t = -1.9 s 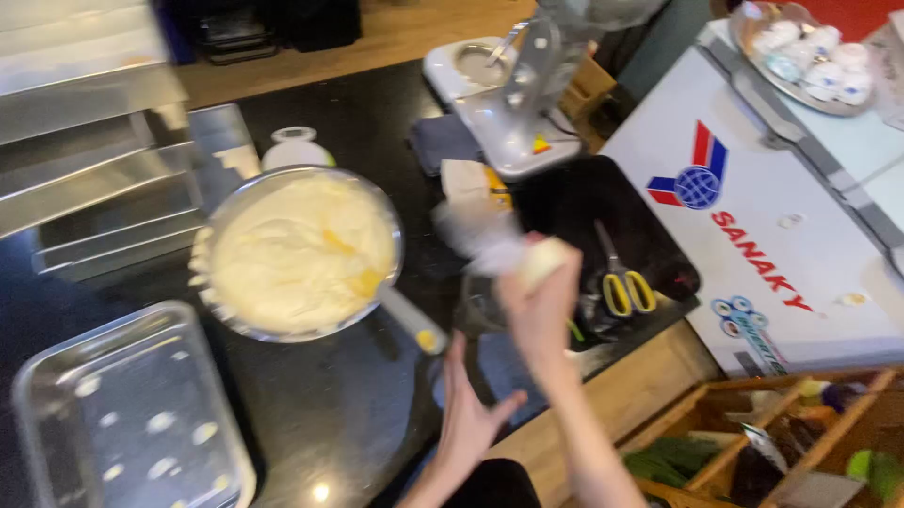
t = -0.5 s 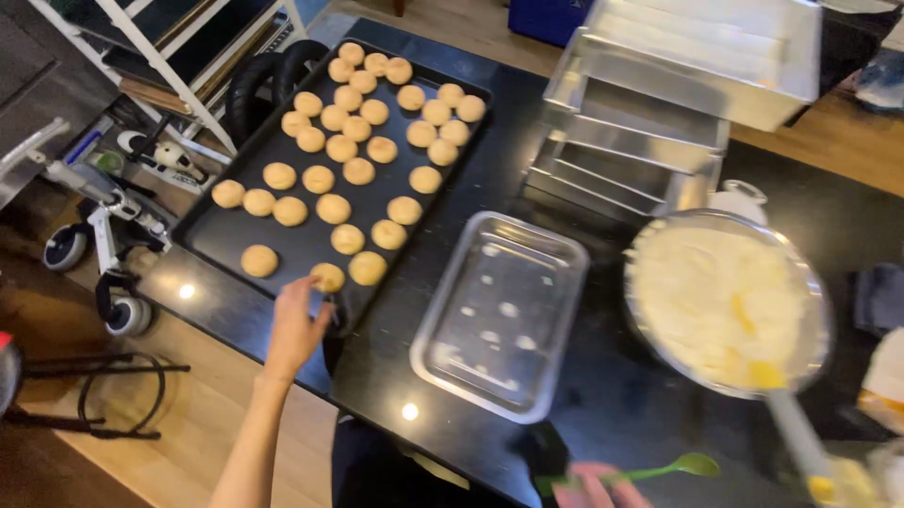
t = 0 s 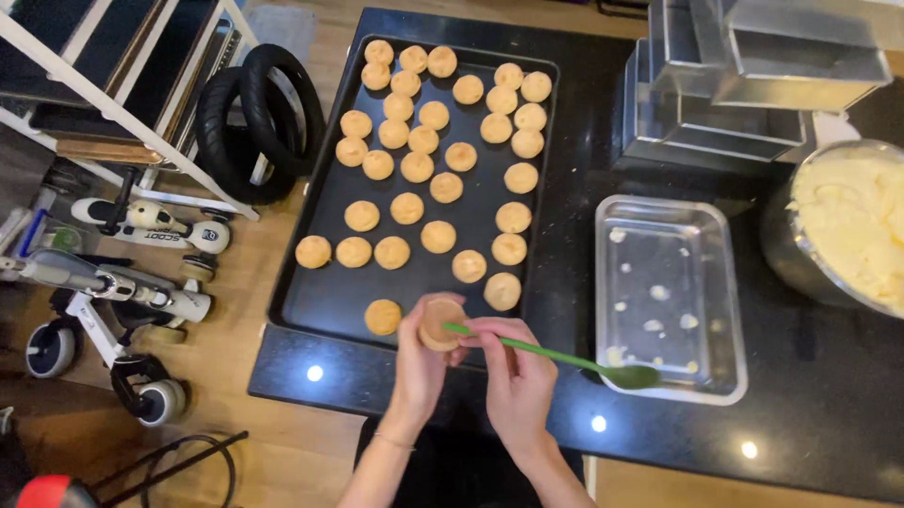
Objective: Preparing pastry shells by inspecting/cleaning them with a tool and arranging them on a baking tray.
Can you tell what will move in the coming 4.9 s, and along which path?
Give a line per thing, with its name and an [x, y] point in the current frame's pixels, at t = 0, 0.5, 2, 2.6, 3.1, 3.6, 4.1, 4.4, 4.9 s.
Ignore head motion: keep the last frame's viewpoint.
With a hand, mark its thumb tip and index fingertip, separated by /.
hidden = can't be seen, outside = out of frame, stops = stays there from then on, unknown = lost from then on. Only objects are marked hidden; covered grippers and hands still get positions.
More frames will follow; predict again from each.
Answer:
green long-handled spoon: [558, 356] [541, 387] [511, 381] [543, 349] [431, 361] [489, 282] [415, 269] [431, 275] [463, 246]
round pastry shell: [441, 325] [460, 343] [488, 338] stops
round pastry shell: [501, 292] [501, 292] [462, 345] [448, 329] stops
round pastry shell: [381, 316] [381, 316] [381, 316] [382, 319] [382, 322] [398, 318] [379, 284] stops
round pastry shell: [312, 251] [312, 251] [312, 251] [312, 251] [312, 251] [312, 251] [337, 283] [373, 297] [359, 310]
left hand: [417, 301]/[458, 309] [435, 314]/[468, 335] [440, 306]/[482, 335] [420, 327]/[404, 296] [354, 289]/[398, 309] [395, 299]/[376, 294] [303, 249]/[347, 256] [348, 261]/[383, 283] [358, 254]/[335, 222]
right hand: [486, 331]/[476, 326] [470, 360]/[466, 351] [459, 358]/[460, 348] [509, 332]/[501, 327] [401, 335]/[401, 326] [460, 285]/[449, 287] [381, 271]/[372, 269] [382, 289]/[381, 288] [437, 256]/[426, 258]

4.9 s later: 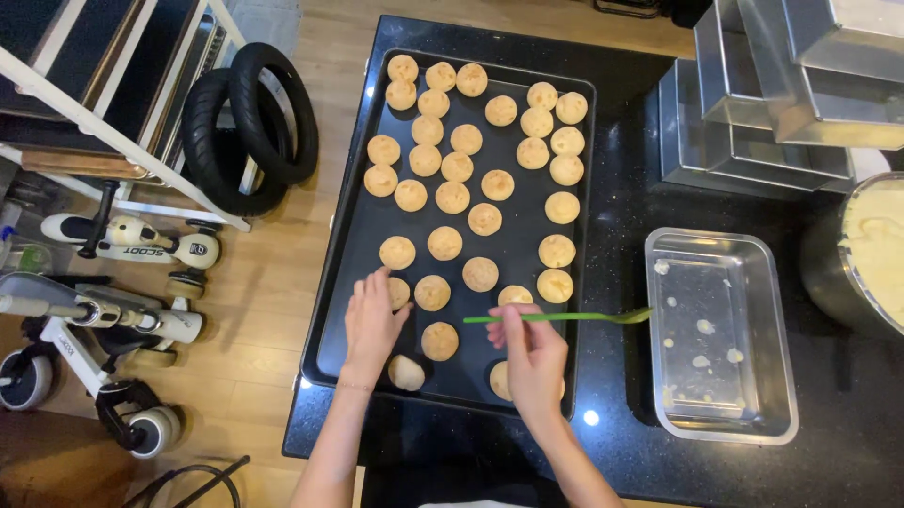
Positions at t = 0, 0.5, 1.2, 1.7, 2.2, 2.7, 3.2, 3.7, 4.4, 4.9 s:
green long-handled spoon: [558, 316] [523, 339] [594, 323] [573, 375] [624, 360] [640, 344] [579, 318] [630, 309] [602, 352] [692, 351]
round pastry shell: [395, 292] [446, 345] [464, 312] stops
round pastry shell: [432, 292] [432, 292] [456, 295] [479, 352] [491, 369] [473, 383] stops
round pastry shell: [514, 298] [514, 298] [514, 298] [514, 298] [514, 298] [516, 308] [489, 332] [410, 327] stops
round pastry shell: [480, 274] [480, 274] [480, 274] [480, 274] [480, 274] [480, 274] [480, 274] [484, 276] [519, 318] [509, 348]
left hand: [408, 302]/[384, 269] [425, 309]/[460, 329] [452, 276]/[459, 276] [463, 318]/[498, 348] [505, 358]/[488, 352] [517, 278]/[537, 296] [480, 300]/[504, 321] [506, 285]/[490, 252] [507, 283]/[535, 311] [572, 302]/[549, 275]
right hand: [510, 313]/[495, 314] [464, 337]/[459, 335] [542, 307]/[527, 306] [512, 360]/[508, 355] [582, 349]/[561, 352] [586, 317]/[567, 313] [545, 318]/[523, 322] [587, 294]/[566, 298] [536, 327]/[528, 320] [648, 325]/[627, 323]

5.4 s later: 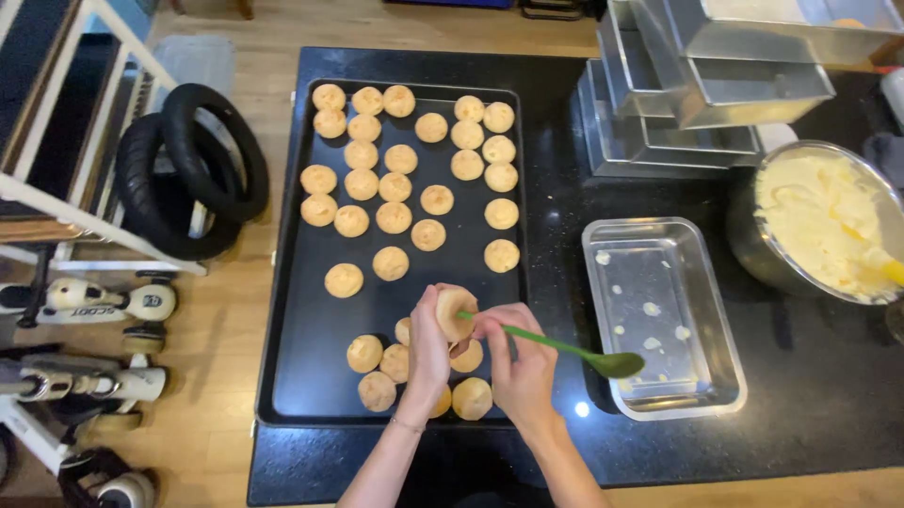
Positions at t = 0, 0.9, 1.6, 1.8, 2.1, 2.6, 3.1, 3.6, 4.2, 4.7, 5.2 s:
green long-handled spoon: [551, 341] [606, 314] [585, 341] [565, 366] [591, 322] [553, 325] [406, 334] [258, 367] [388, 356] [290, 257] [241, 370]
round pastry shell: [455, 313] [487, 313] [494, 315] stops
round pastry shell: [501, 255] [501, 255] [477, 313] [480, 340] [492, 354] [350, 360] [348, 387] stops
round pastry shell: [343, 279] [343, 279] [343, 279] [343, 279] [343, 279] [343, 279] [316, 288] [202, 326] [282, 377] stops
round pastry shell: [390, 264] [390, 264] [390, 264] [390, 264] [390, 264] [390, 264] [390, 264] [390, 264] [367, 250] [342, 235] [314, 344]
left hand: [429, 285]/[469, 305] [507, 311]/[482, 295] [451, 276]/[496, 301] [456, 306]/[496, 328] [467, 327]/[508, 339] [366, 348]/[351, 344] [305, 260]/[327, 271] [195, 293]/[225, 318] [389, 271]/[402, 253] [335, 181]/[344, 219] [377, 269]/[406, 263]
right hand: [493, 318]/[485, 318] [573, 302]/[551, 306] [519, 313]/[506, 315] [495, 346]/[491, 338] [523, 344]/[510, 345] [504, 335]/[486, 343] [365, 311]/[349, 309] [211, 333]/[214, 329] [382, 312]/[381, 302] [317, 216]/[321, 216] [288, 333]/[301, 323]

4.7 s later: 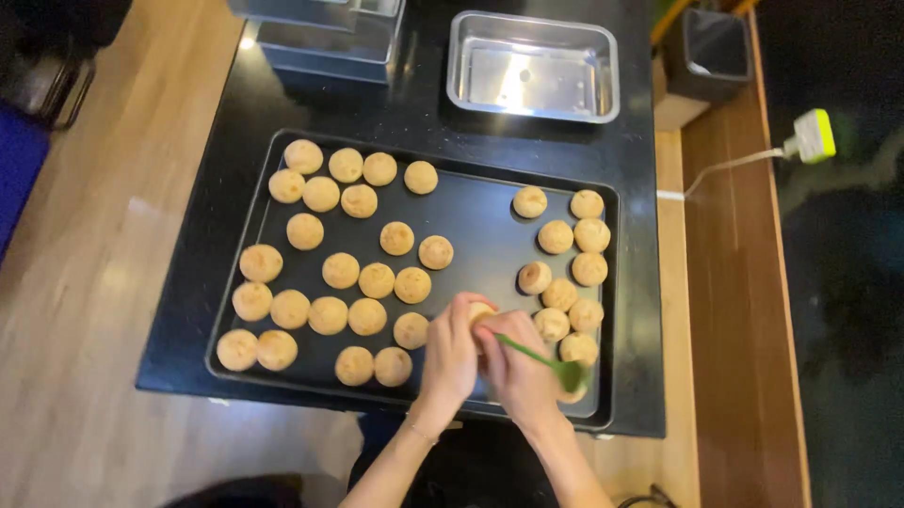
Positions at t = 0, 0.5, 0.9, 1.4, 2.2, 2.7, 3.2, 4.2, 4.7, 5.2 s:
green long-handled spoon: [537, 356] [628, 411] [605, 364] [611, 328] [641, 351] [554, 361] [493, 437] [607, 413] [534, 431] [535, 444]
round pastry shell: [480, 319] [558, 372] stops
round pastry shell: [435, 251] [435, 251] [487, 302] [522, 326] stops
round pastry shell: [411, 330] [411, 330] [411, 330] [411, 330] [411, 330] [420, 327] [429, 381] [521, 367] stops
round pastry shell: [393, 367] [393, 367] [393, 367] [393, 367] [393, 367] [393, 367] [393, 367] [407, 359] [441, 395] [456, 393]
left hand: [463, 301]/[486, 305] [500, 295]/[499, 265] [468, 262]/[502, 297] [514, 287]/[541, 318] [542, 311]/[528, 318] [409, 308]/[429, 312] [414, 342]/[446, 385] [427, 374]/[406, 348] [424, 369]/[462, 397] [447, 368]/[476, 399]
right hand: [488, 330]/[484, 327] [587, 372]/[566, 365] [555, 325]/[534, 323] [551, 320]/[541, 321] [609, 337]/[588, 339] [499, 342]/[481, 342] [431, 397]/[428, 390] [553, 391]/[532, 387] [463, 418]/[453, 416] [461, 417]/[454, 406]

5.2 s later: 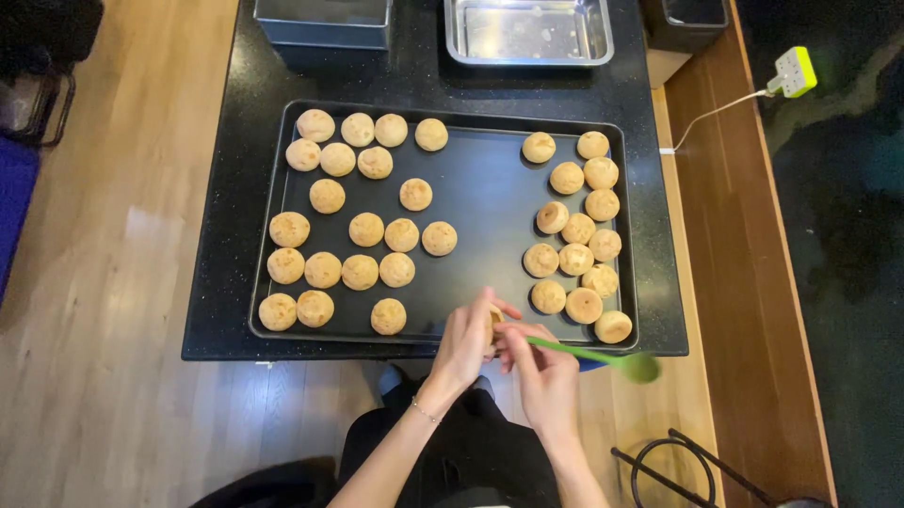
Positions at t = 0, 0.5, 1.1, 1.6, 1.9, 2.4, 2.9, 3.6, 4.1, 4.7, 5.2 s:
green long-handled spoon: [576, 351] [639, 314] [592, 255] [610, 263] [647, 286] [575, 285] [586, 287] [578, 221] [604, 263] [604, 273] [563, 284]
round pastry shell: [493, 325] [497, 288] [518, 312] stops
round pastry shell: [401, 234] [401, 234] [475, 239] [509, 255] hidden hidden hidden [519, 280] [519, 280] hidden hidden
round pastry shell: [439, 238] [439, 238] [439, 238] [439, 238] [439, 238] [470, 263] [502, 259] [537, 226] [513, 227] stops
round pastry shell: [397, 270] [397, 270] [397, 270] [397, 270] [397, 270] [397, 270] [397, 270] [415, 251] [487, 262] [512, 271] [497, 291]
left hand: [484, 296]/[514, 324] [520, 293]/[509, 276] [479, 233]/[476, 215] [491, 230]/[512, 250] [544, 258]/[528, 256] [448, 238]/[487, 258] [482, 234]/[503, 253] [431, 252]/[421, 236] [465, 230]/[505, 256] [494, 242]/[508, 261] [404, 328]/[385, 306]
right hand: [504, 337]/[496, 330] [588, 292]/[566, 292] [553, 243]/[530, 242] [540, 261]/[522, 261] [607, 274]/[585, 277] [528, 271]/[507, 271] [546, 268]/[519, 261] [552, 215]/[550, 218] [557, 254]/[531, 261] [576, 263]/[545, 271] [524, 279]/[501, 288]

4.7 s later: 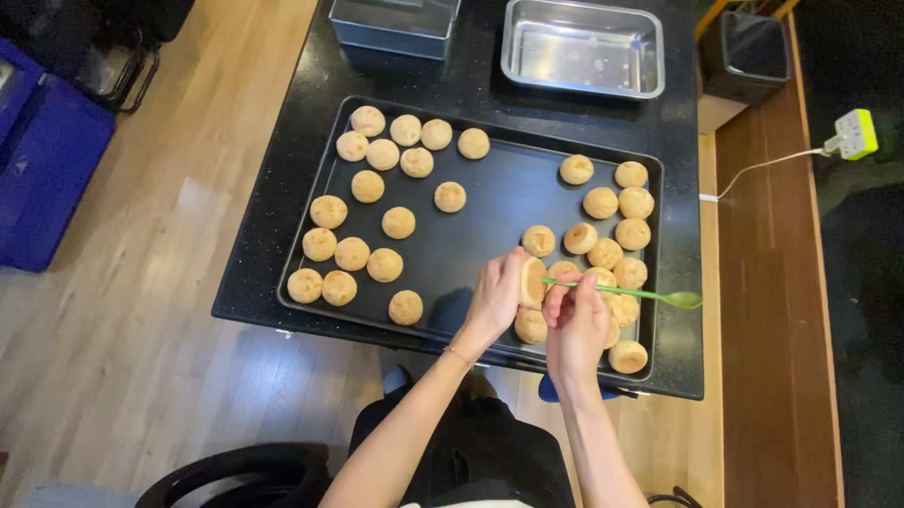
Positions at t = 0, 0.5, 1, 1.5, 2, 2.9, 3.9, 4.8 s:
green long-handled spoon: [621, 291] [579, 297] [441, 320] [550, 282] [516, 264] [574, 244] [589, 222] [569, 215]
round pastry shell: [531, 282] [514, 302] [514, 302] [514, 302] [514, 302] [514, 302] [514, 302] hidden
round pastry shell: [405, 306] [407, 305] [401, 289] [491, 300] stops
round pastry shell: [384, 264] [384, 264] [384, 264] [407, 255] [436, 244] [493, 245] [469, 246] [469, 246]
round pastry shell: [449, 196] [449, 196] [449, 196] [449, 196] [449, 196] [449, 196] [452, 207] [495, 205]
left hand: [518, 246]/[528, 269] [418, 319]/[404, 295] [371, 257]/[409, 282] [396, 277]/[402, 244] [409, 219]/[449, 234] [490, 222]/[506, 244] [461, 190]/[450, 188] [477, 173]/[511, 198]
right hand: [596, 277]/[563, 281] [541, 287]/[518, 293] [393, 285]/[389, 286] [511, 264]/[490, 268] [463, 244]/[451, 248] [531, 241]/[506, 247] [564, 221]/[542, 233] [518, 199]/[504, 198]

